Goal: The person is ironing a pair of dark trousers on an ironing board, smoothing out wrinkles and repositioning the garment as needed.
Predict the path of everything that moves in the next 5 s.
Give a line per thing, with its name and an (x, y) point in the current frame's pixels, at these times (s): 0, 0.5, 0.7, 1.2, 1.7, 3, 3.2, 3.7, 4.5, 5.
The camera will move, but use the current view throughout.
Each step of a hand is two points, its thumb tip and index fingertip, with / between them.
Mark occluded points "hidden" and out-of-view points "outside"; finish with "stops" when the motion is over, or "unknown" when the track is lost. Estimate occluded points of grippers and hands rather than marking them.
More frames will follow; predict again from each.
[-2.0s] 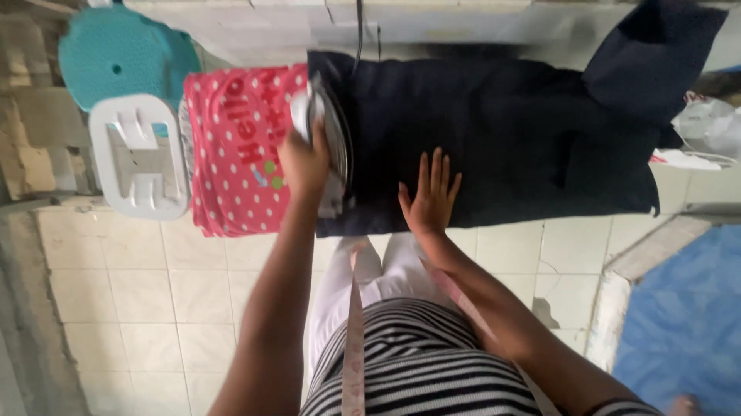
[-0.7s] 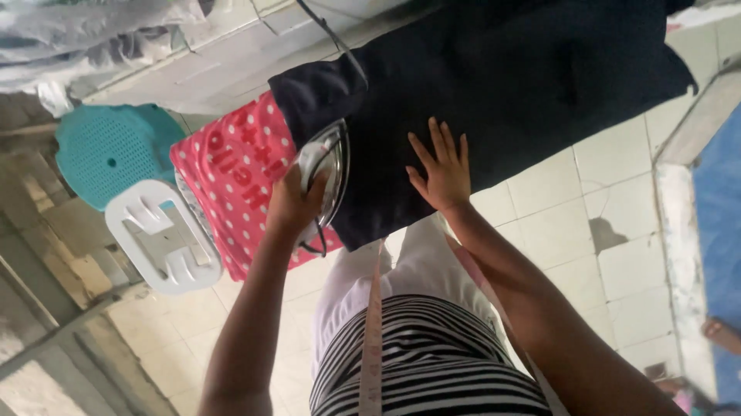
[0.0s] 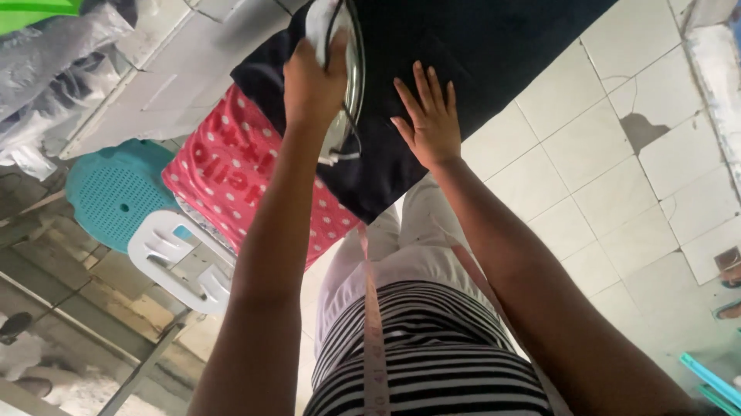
white and chrome iron: (336, 75) (339, 196) (353, 193) (351, 194) (338, 198) (445, 93) (447, 77) (459, 79) (444, 75) (394, 76)
dark navy garment: (411, 69) (411, 69) (411, 69) (411, 69) (430, 78) outside outside outside outside outside
left hand: (343, 40)/(326, 62) (353, 209)/(331, 205) (370, 215)/(346, 204) (370, 216)/(346, 203) (339, 192)/(321, 206) (434, 70)/(433, 99) (438, 52)/(436, 84) (449, 65)/(450, 89) (444, 61)/(434, 87) (411, 73)/(376, 86)
right hand: (391, 117)/(395, 81) (412, 110)/(416, 75) (501, 119)/(523, 91) (462, 160)/(437, 155) (395, 194)/(393, 183) (484, 62)/(487, 70) (480, 63)/(485, 69) (477, 71)/(478, 74) (479, 70)/(483, 75) (480, 58)/(490, 68)

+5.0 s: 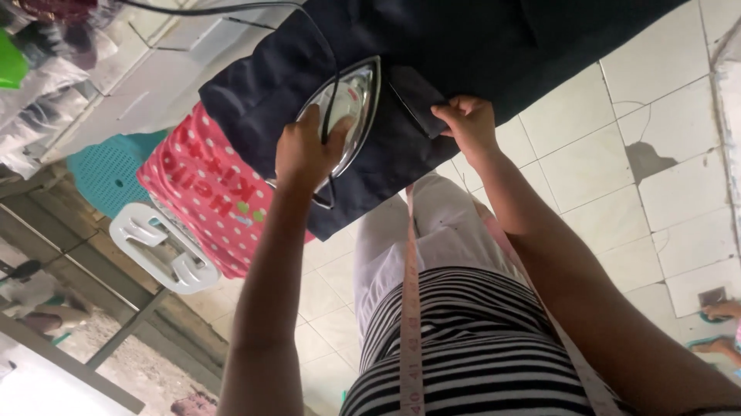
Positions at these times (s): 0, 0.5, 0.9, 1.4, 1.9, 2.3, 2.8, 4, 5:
white and chrome iron: (338, 121) (342, 170) (348, 200) (323, 228) (321, 226) (284, 192) (288, 165) (415, 105) (398, 97)
dark navy garment: (423, 75) (387, 96) (357, 107) (351, 114) (349, 112) (370, 113) (372, 105) (440, 68) (440, 68)
left hand: (352, 122)/(323, 127) (361, 195)/(338, 184) (373, 227)/(355, 211) (347, 251)/(329, 236) (336, 245)/(316, 238) (279, 192)/(277, 193) (283, 152)/(274, 146) (432, 101)/(404, 103) (402, 90)/(377, 87)
right hand: (431, 107)/(442, 116) (432, 108)/(442, 111) (428, 106)/(443, 113) (430, 107)/(444, 92) (431, 107)/(443, 89) (433, 99)/(454, 102) (418, 123)/(432, 113) (517, 144)/(516, 139) (444, 100)/(476, 67)

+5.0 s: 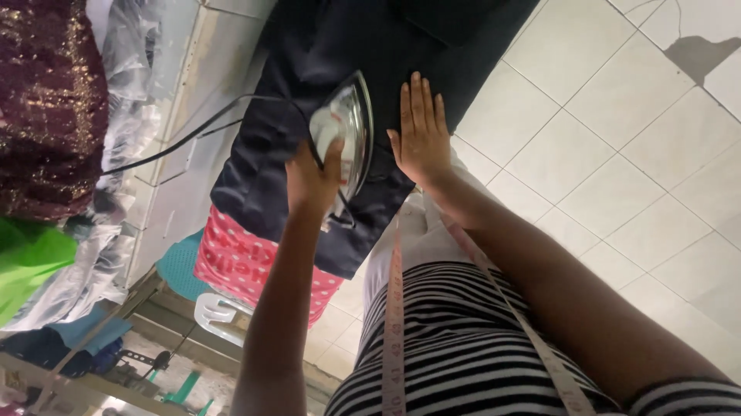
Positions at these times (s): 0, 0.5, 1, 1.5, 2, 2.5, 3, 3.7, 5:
white and chrome iron: (342, 144) (355, 81) (380, 86) (397, 82) (390, 105) (355, 173) (390, 148) (351, 185) (325, 228)
dark navy garment: (365, 87) (365, 87) (365, 87) (365, 87) (428, 43) (404, 68) (388, 73) (378, 88) (373, 77)
left hand: (339, 141)/(324, 142) (366, 58)/(339, 74) (398, 62)/(383, 61) (412, 60)/(403, 63) (405, 85)/(395, 90) (364, 178)/(350, 175) (404, 154)/(395, 149) (336, 176)/(331, 181) (302, 229)/(308, 242)
right hand: (387, 127)/(403, 86) (391, 127)/(405, 85) (462, 126)/(494, 85) (475, 53)/(485, 15) (480, 43)/(475, 27) (481, 34)/(476, 32) (480, 30)/(480, 33) (482, 23)/(482, 32) (336, 178)/(307, 161)

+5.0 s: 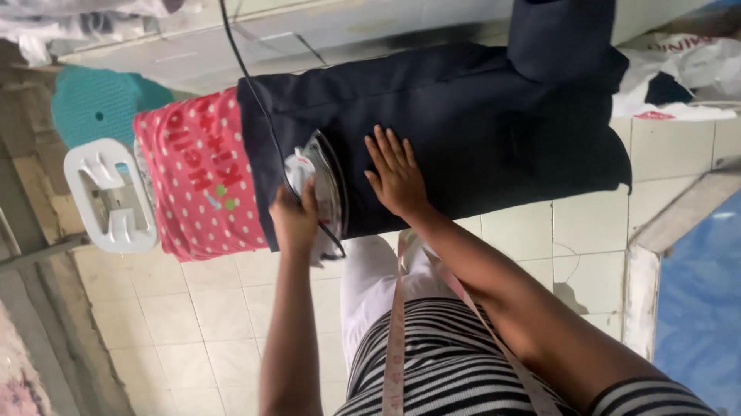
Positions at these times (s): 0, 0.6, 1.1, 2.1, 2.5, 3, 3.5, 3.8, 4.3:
white and chrome iron: (315, 194) (270, 175) (273, 234) (110, 225) (117, 203) (110, 190) stops
dark navy garment: (446, 139) (446, 139) (446, 139) (446, 139) (446, 139) (446, 139) (446, 139) (427, 131) (426, 116)
left hand: (312, 178)/(299, 192) (255, 157)/(249, 177) (272, 239)/(260, 244) (98, 206)/(98, 227) (75, 182)/(86, 207) (30, 193)/(13, 201) (254, 226)/(231, 220) (279, 225)/(260, 229) (213, 171)/(203, 193)
right hand: (367, 169)/(366, 138) (363, 171)/(361, 136) (361, 170)/(360, 138) (247, 179)/(242, 144) (244, 179)/(241, 142) (326, 196)/(334, 168) (645, 198)/(605, 197) (631, 148)/(618, 160) (714, 102)/(687, 98)

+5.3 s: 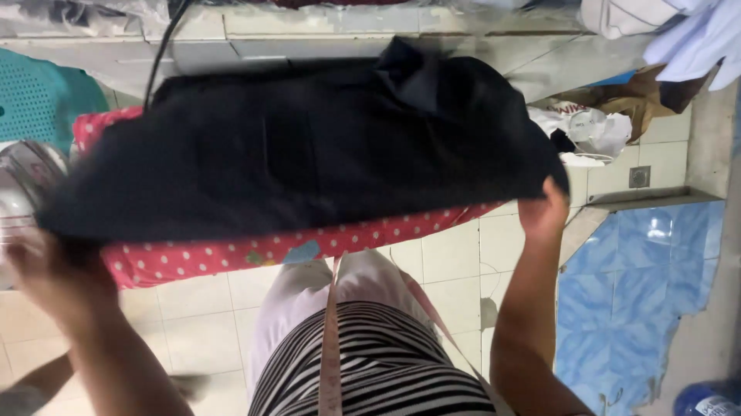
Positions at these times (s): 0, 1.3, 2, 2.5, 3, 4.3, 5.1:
white and chrome iron: (28, 191) (27, 223) (89, 280) (302, 245) (320, 241) (180, 262) (177, 225)
dark navy garment: (324, 150) (356, 179) (356, 179) (356, 179) (356, 182) (335, 194) (335, 194)
left hand: (75, 240)/(54, 221) (4, 231)/(7, 225) (57, 277)/(56, 267) (319, 267)/(288, 276) (354, 270)/(323, 266) (172, 267)/(164, 288) (151, 229)/(146, 243)
right hand: (547, 176)/(535, 160) (473, 253)/(468, 251) (432, 269)/(431, 267) (443, 237)/(442, 242) (448, 236)/(447, 241) (288, 237)/(289, 214) (273, 230)/(283, 203)

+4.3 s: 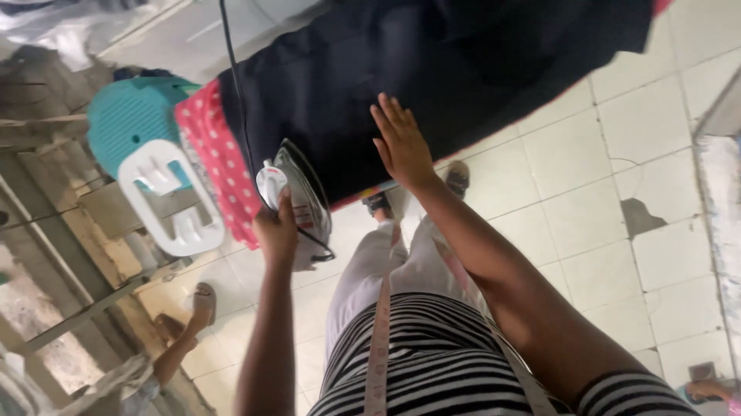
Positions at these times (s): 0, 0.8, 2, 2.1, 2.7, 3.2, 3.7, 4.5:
white and chrome iron: (294, 202) (269, 173) (534, 70) (533, 69) (528, 87) (525, 84) (523, 50) (612, 13)
dark navy garment: (417, 75) (417, 75) (474, 37) (474, 37) (484, 34) (459, 40) (450, 38) (465, 28)
left hand: (287, 192)/(287, 214) (261, 163)/(261, 181) (545, 63)/(515, 96) (547, 63)/(520, 99) (546, 66)/(519, 107) (541, 65)/(529, 102) (550, 10)/(523, 46) outside/(621, 32)
right hand: (380, 137)/(374, 109) (365, 140)/(366, 106) (663, 27)/(671, 46) (656, 31)/(665, 52) (669, 9)/(695, 3) outside outside outside

